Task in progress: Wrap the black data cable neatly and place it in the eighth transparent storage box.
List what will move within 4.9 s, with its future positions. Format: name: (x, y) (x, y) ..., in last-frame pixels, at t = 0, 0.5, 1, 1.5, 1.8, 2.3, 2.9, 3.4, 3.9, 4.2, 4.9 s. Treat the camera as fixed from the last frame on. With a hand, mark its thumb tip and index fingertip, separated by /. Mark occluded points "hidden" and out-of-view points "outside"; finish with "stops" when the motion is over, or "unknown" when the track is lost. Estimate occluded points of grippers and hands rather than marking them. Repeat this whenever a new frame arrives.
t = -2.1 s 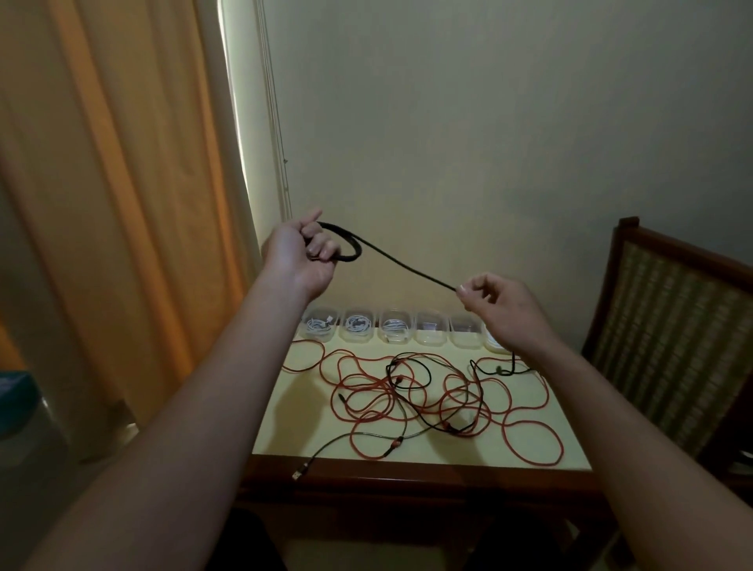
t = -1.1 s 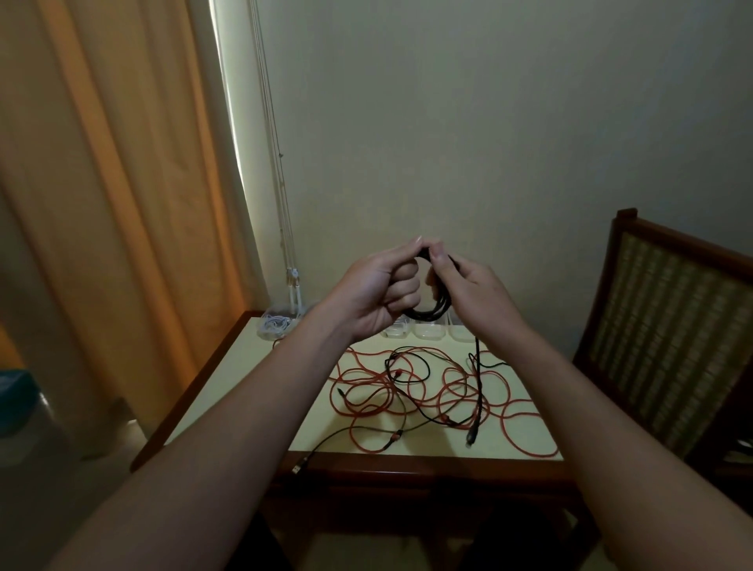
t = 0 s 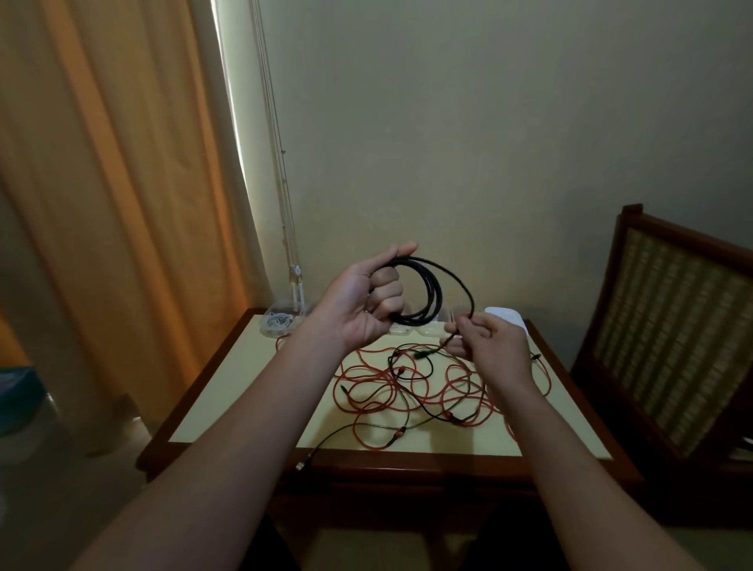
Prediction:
black data cable: (416, 291) (423, 303) (425, 301) (408, 290) (411, 290) (416, 293) (422, 288) (420, 286) (435, 314) (431, 330) (387, 287)
left hand: (397, 252)/(417, 251) (408, 265)/(425, 264) (412, 265)/(425, 267) (407, 244)/(422, 252) (414, 240)/(431, 252) (414, 263)/(414, 254) (404, 257)/(411, 255) (400, 254)/(409, 249) (414, 288)/(425, 287) (423, 299)/(435, 303) (363, 266)/(372, 253)
right hand: (464, 320)/(456, 322) (446, 306)/(436, 301) (404, 332)/(407, 309) (438, 334)/(430, 332) (464, 354)/(460, 353) (461, 348)/(456, 349) (446, 310)/(444, 299) (433, 303)/(435, 295) (443, 325)/(446, 312) (446, 304)/(430, 312) (445, 321)/(438, 344)

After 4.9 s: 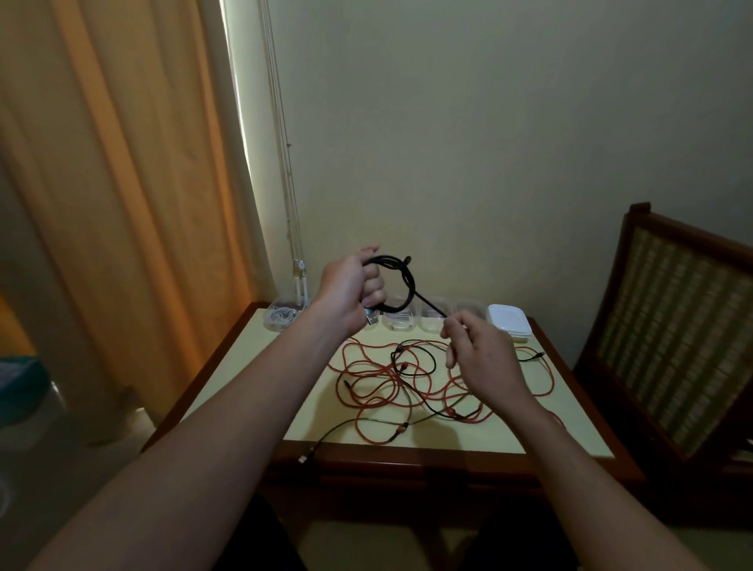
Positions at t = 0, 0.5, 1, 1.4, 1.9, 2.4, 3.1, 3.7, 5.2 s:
black data cable: (393, 283) (402, 299) (414, 296) (425, 291) (418, 313) (412, 315) (394, 287) (411, 278) (414, 308)
left hand: (369, 261)/(378, 248) (391, 269)/(396, 262) (408, 267)/(410, 265) (413, 262)/(416, 267) (409, 275)/(417, 288) (408, 269)/(420, 281) (384, 236)/(392, 248) (389, 246)/(398, 253) (410, 265)/(408, 294)
right hand: (451, 317)/(444, 340) (467, 345)/(461, 361) (440, 340)/(435, 340) (436, 308)/(432, 297) (442, 306)/(432, 319) (416, 321)/(406, 327) (445, 321)/(426, 321) (434, 297)/(432, 301) (414, 309)/(406, 315)

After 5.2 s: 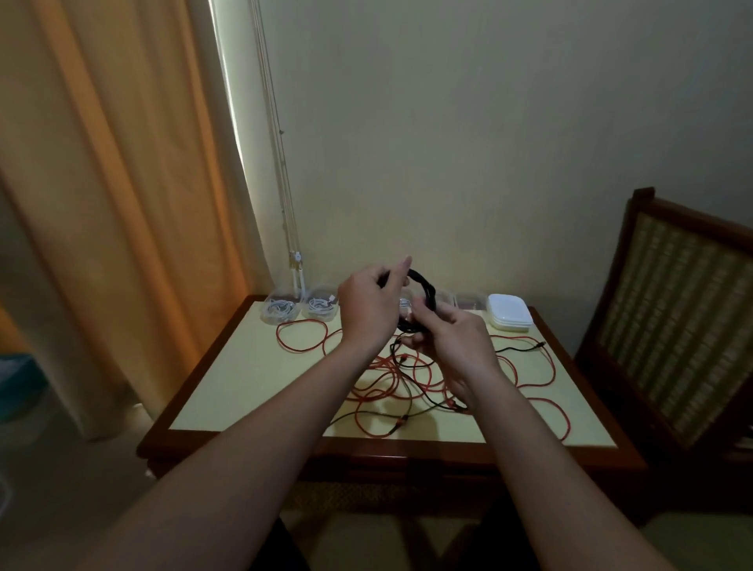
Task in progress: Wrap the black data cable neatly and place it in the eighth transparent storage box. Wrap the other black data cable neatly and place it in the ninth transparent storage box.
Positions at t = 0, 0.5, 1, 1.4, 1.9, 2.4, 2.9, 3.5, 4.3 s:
black data cable: (413, 299) (402, 337) (409, 308) (397, 296) (392, 304) (390, 305) (391, 303) (386, 297) (390, 285)
left hand: (408, 255)/(407, 284) (390, 316)/(394, 335) (384, 338)/(365, 319) (379, 337)/(363, 318) (379, 337)/(364, 319) (377, 337)/(364, 322) (376, 337)/(363, 327) (374, 336)/(364, 330) (408, 358)/(396, 341)
right hand: (412, 301)/(404, 306) (415, 334)/(418, 333) (418, 306)/(420, 308) (407, 291)/(407, 292) (395, 295)/(403, 304) (393, 305)/(395, 308) (402, 318)/(407, 307) (381, 304)/(386, 304) (424, 368)/(422, 359)

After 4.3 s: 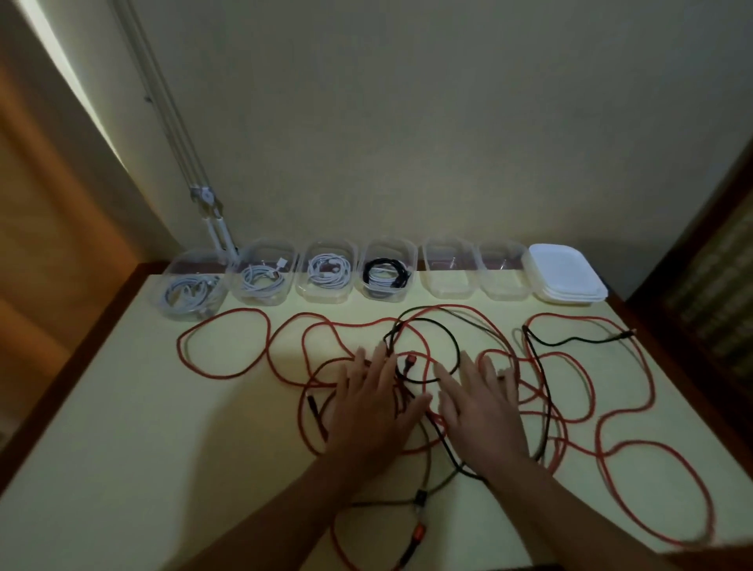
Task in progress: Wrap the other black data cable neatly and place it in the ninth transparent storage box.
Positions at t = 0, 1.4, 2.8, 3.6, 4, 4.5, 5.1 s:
black data cable: (441, 394) (490, 189) (434, 248) (461, 204) (468, 208) (437, 198) (433, 203)
tangled red cables: (435, 406) (435, 406) (435, 406) (441, 390) (450, 387) (433, 387) (430, 399)
left hand: (426, 393)/(396, 348) (481, 263)/(469, 256) (463, 168)/(466, 198) (471, 289)/(472, 277) (492, 255)/(490, 263) (470, 104)/(458, 139) (447, 79)/(452, 102)
right hand: (447, 393)/(439, 370) (612, 28)/(608, 37) (524, 292)/(546, 270) (505, 107)/(496, 135) (530, 78)/(513, 113) (462, 246)/(465, 245) (456, 232)/(458, 248)

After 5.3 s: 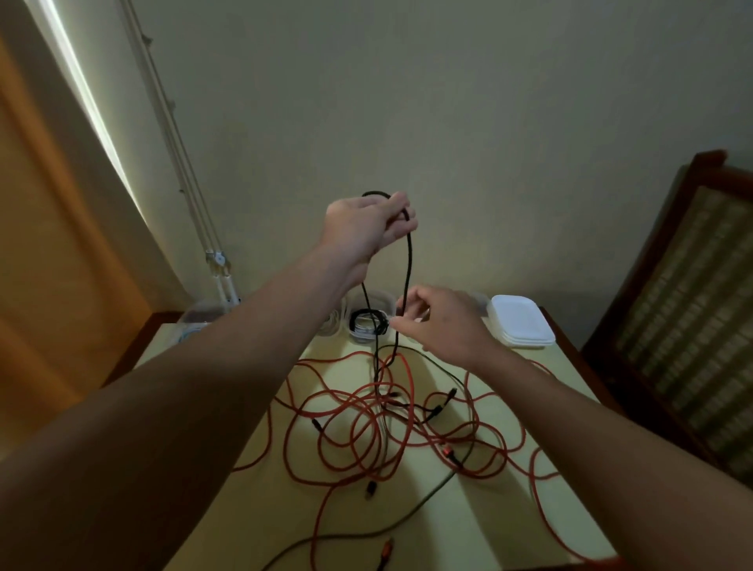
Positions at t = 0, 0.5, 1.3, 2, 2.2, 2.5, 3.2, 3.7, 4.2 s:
black data cable: (408, 268) (429, 239) (497, 222) (476, 288) (461, 267) (530, 318) outside (700, 396) hidden
tangled red cables: (394, 427) (403, 419) (407, 433) (401, 451) stops
left hand: (405, 199)/(407, 211) (417, 293)/(423, 284) (432, 282)/(427, 288) (423, 245)/(440, 254) (441, 243)/(466, 239) (427, 266)/(444, 245) unknown
right hand: (393, 318)/(401, 315) (430, 216)/(436, 230) (427, 241)/(432, 262) (485, 243)/(503, 255) (479, 258)/(469, 306) (561, 297)/(555, 339) outside (701, 510)/(683, 542) unknown

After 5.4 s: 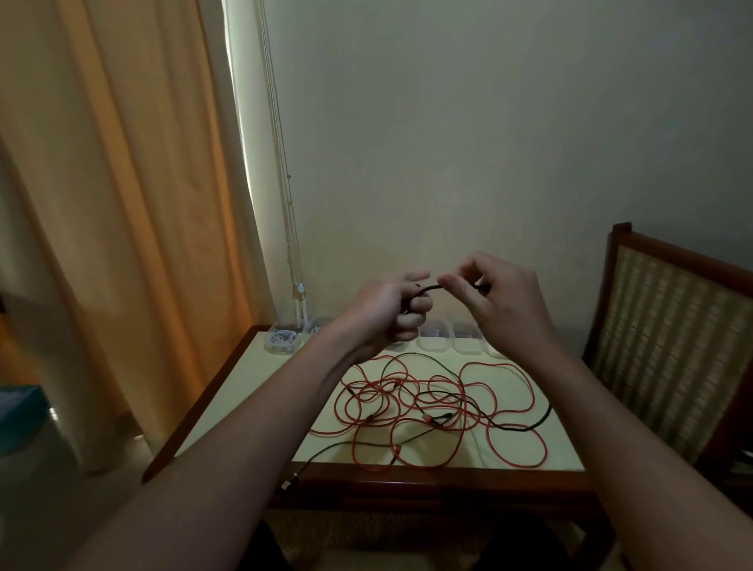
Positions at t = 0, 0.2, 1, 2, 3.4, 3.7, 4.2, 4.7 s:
black data cable: (435, 286) (426, 271) (432, 315) (386, 280) (408, 328) (395, 320) (378, 319) (369, 358)
left hand: (416, 291)/(436, 275) (419, 272)/(446, 266) (410, 261)/(437, 270) (325, 266)/(339, 250) (399, 286)/(412, 291) (378, 286)/(384, 292) (353, 289)/(359, 294) (350, 327)/(354, 331)
right hand: (443, 274)/(456, 286) (451, 259)/(430, 292) (437, 263)/(442, 310) (468, 312)/(470, 319) (415, 283)/(411, 314) (416, 341)/(421, 362) (437, 389)/(439, 410) (425, 423)/(454, 423)

